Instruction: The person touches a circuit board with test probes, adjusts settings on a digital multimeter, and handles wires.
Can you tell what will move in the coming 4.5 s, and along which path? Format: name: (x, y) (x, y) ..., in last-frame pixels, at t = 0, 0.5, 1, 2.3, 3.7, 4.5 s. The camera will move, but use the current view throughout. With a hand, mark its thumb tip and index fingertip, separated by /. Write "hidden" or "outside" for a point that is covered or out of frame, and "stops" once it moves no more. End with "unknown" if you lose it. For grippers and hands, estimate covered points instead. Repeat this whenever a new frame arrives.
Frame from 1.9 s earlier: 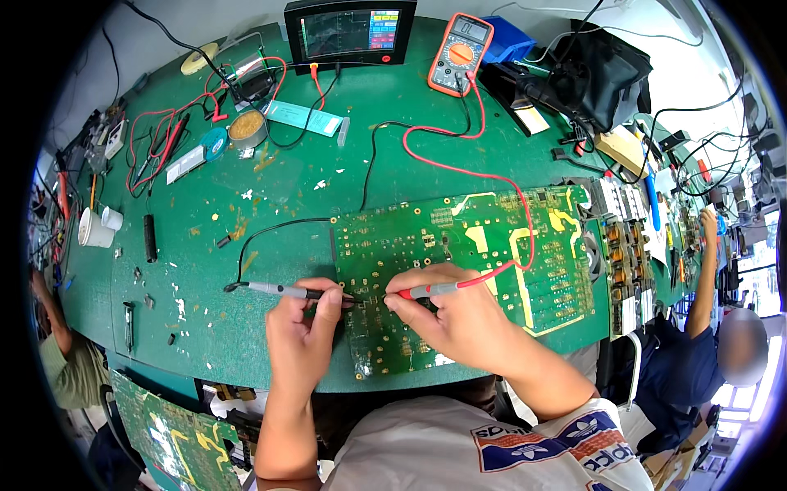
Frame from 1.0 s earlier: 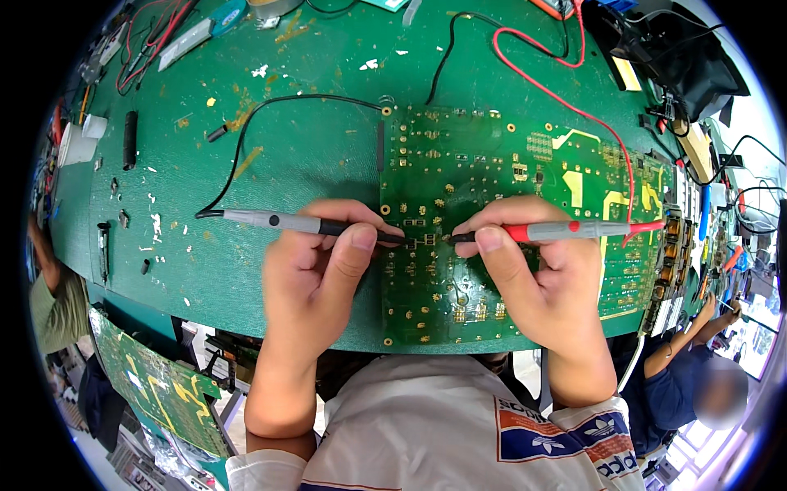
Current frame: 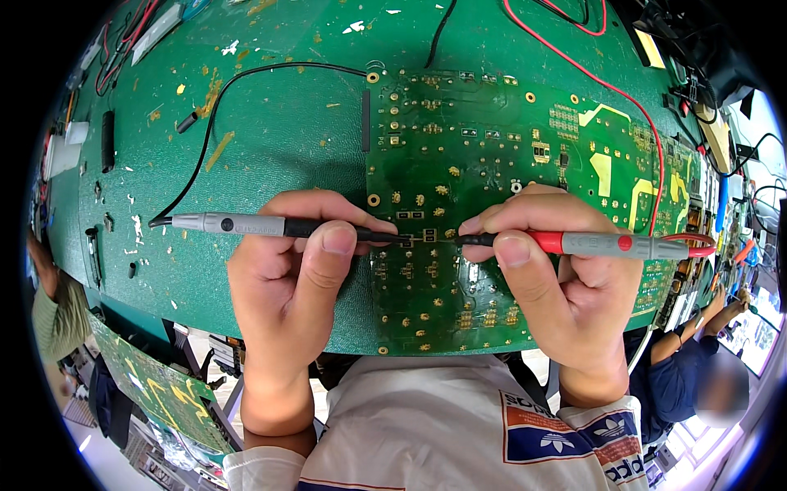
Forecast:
black and gray test probe: (280, 227) (282, 226) (287, 225) (291, 239) (282, 202) (254, 212)
red and gray test probe: (566, 243) (566, 257) (566, 259) (566, 263) (552, 220) (691, 254)
left hand: (337, 225)/(346, 214) (338, 226)/(347, 214) (344, 224)/(352, 212) (363, 235)/(358, 216) (336, 204)/(351, 193) (301, 204)/(316, 187)
right hand: (501, 237)/(496, 223) (492, 248)/(491, 231) (476, 253)/(489, 236) (476, 259)/(489, 239) (483, 228)/(486, 230) (684, 251)/(669, 225)

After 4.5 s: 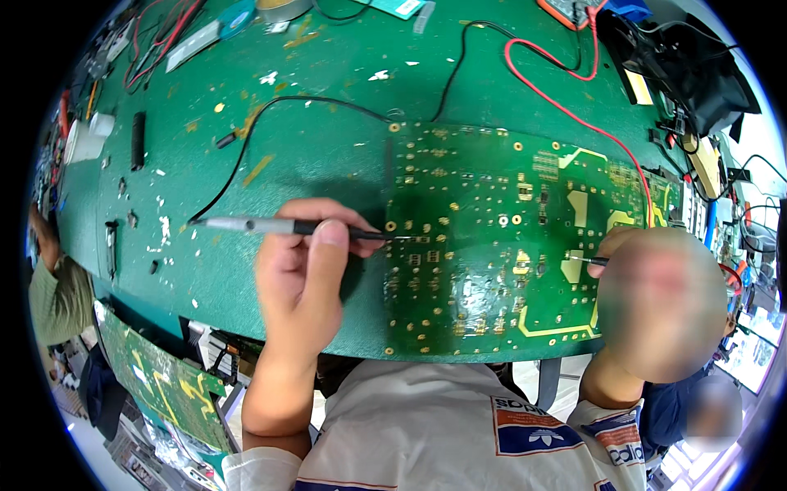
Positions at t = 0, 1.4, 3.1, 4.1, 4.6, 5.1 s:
black and gray test probe: (289, 227) (455, 175) (447, 200) (446, 222) (444, 215) (443, 211)
red and gray test probe: (652, 270) (591, 335) hidden (586, 333) stops
left hand: (330, 224)/(342, 211) (540, 234)/(497, 220) (546, 251)/(494, 230) (551, 261)/(496, 236) stops
right hand: (644, 268)/(633, 247) (559, 311)/(563, 302) unknown

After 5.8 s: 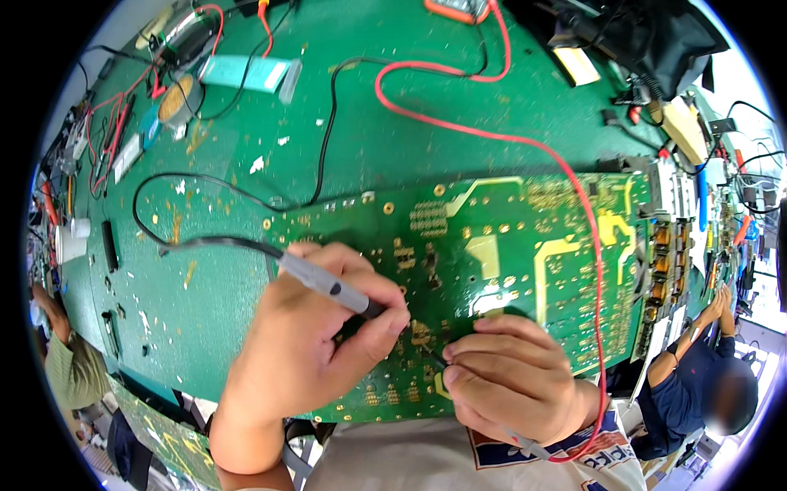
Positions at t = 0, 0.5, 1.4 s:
black and gray test probe: (344, 295) (380, 287) (387, 276)
left hand: (402, 322)/(387, 313) (408, 320)/(404, 317) (411, 320)/(405, 310)

